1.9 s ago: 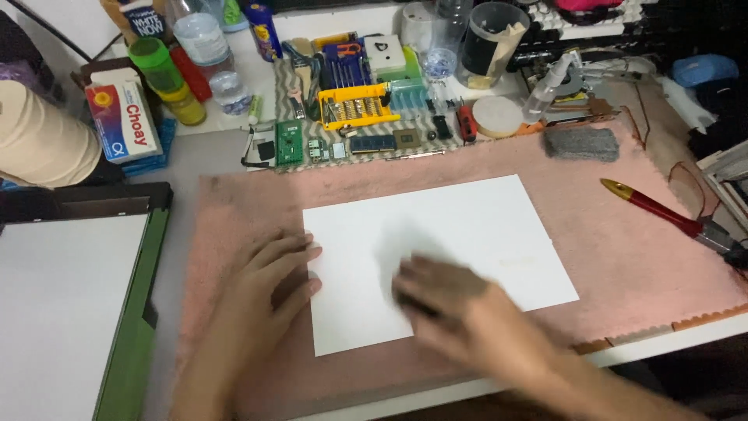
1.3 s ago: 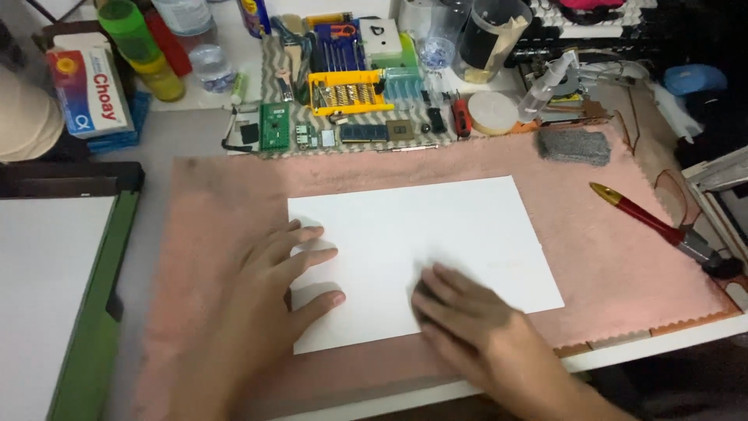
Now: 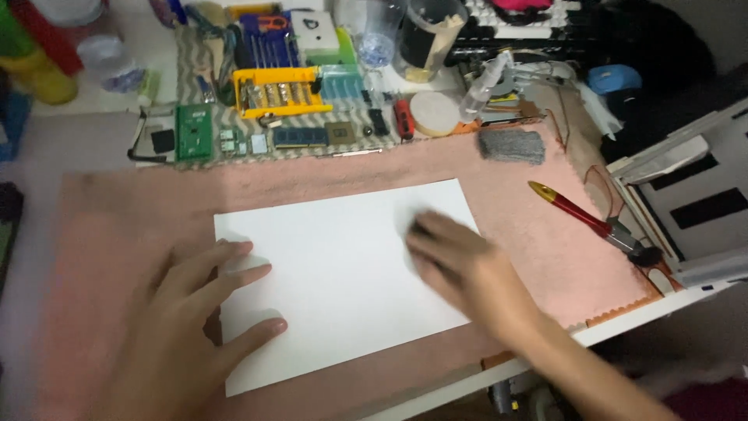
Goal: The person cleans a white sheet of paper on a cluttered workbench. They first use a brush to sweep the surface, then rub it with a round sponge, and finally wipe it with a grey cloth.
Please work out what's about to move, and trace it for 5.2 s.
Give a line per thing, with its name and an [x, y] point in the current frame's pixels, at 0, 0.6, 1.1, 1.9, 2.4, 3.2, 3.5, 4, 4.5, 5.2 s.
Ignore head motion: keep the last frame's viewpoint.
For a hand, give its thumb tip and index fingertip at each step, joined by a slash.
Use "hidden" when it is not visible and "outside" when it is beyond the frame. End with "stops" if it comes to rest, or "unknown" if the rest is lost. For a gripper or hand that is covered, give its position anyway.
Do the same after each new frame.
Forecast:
dark round sponge: [428, 240] [453, 220] [436, 288] [485, 282] [296, 310] [273, 292] [464, 239] [254, 272] [407, 214] [453, 191]
left hand: [275, 325]/[265, 274] [276, 324]/[263, 270] [267, 312]/[264, 270] [225, 297]/[244, 271] [242, 389]/[234, 272] [239, 387]/[212, 244] [249, 362]/[214, 247] [244, 352]/[203, 230] [242, 334]/[232, 276] [227, 321]/[191, 274]
right hand: [417, 266]/[405, 242] [437, 233]/[432, 216] [428, 337]/[411, 300] [473, 310]/[463, 286] [293, 343]/[274, 334] [274, 328]/[263, 321] [449, 258]/[444, 232] [255, 304]/[240, 290] [385, 238]/[378, 213] [437, 206]/[430, 183]

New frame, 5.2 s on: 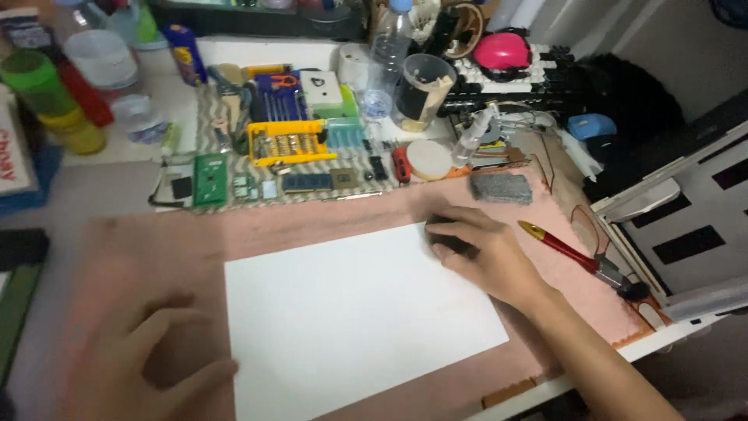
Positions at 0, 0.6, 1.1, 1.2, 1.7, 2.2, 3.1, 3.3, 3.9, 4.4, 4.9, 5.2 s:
dark round sponge: [449, 235] [446, 177] [435, 175] stops
folded grey cloth: [501, 188] [501, 188] [501, 188] [501, 187] [552, 163] [368, 268] [389, 252] [457, 243] [276, 297] [323, 290] [469, 258] [396, 279]
left hand: [231, 365]/[199, 317] [385, 277]/[382, 234] [219, 214]/[235, 165] [270, 135]/[278, 94] [338, 159]/[337, 166] [229, 308]/[212, 264] [244, 335]/[226, 251] [247, 333]/[230, 264] [264, 391]/[227, 270] [270, 399]/[243, 292] [268, 401]/[247, 301] [271, 403]/[259, 319]
right hand: [434, 250]/[427, 228] [434, 184]/[432, 164] [524, 179]/[514, 165] [516, 196]/[508, 174] [528, 187]/[544, 174] [340, 251]/[352, 253] [379, 232]/[389, 220] [451, 219]/[464, 218] [276, 280]/[277, 278] [335, 289]/[333, 270] [472, 242]/[485, 241] [389, 264]/[402, 271]

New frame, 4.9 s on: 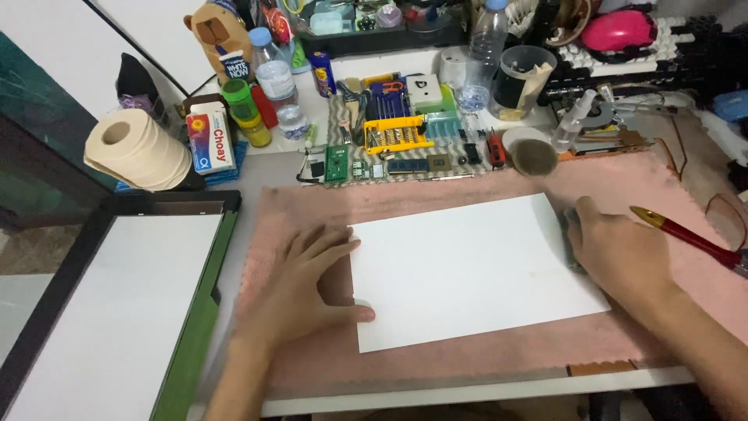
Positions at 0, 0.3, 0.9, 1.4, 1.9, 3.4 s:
folded grey cloth: [570, 240] [486, 246] [341, 304] [440, 285] [598, 263] [364, 220]
left hand: [373, 317]/[361, 246] [376, 315]/[369, 256] [369, 359]/[374, 252] [369, 304]/[370, 264] [366, 303]/[367, 257] [374, 264]/[322, 190]
right hand: [573, 220]/[589, 220] [479, 226]/[492, 237] [364, 308]/[360, 287] [450, 277]/[456, 272] [611, 241]/[628, 247] [365, 223]/[350, 215]

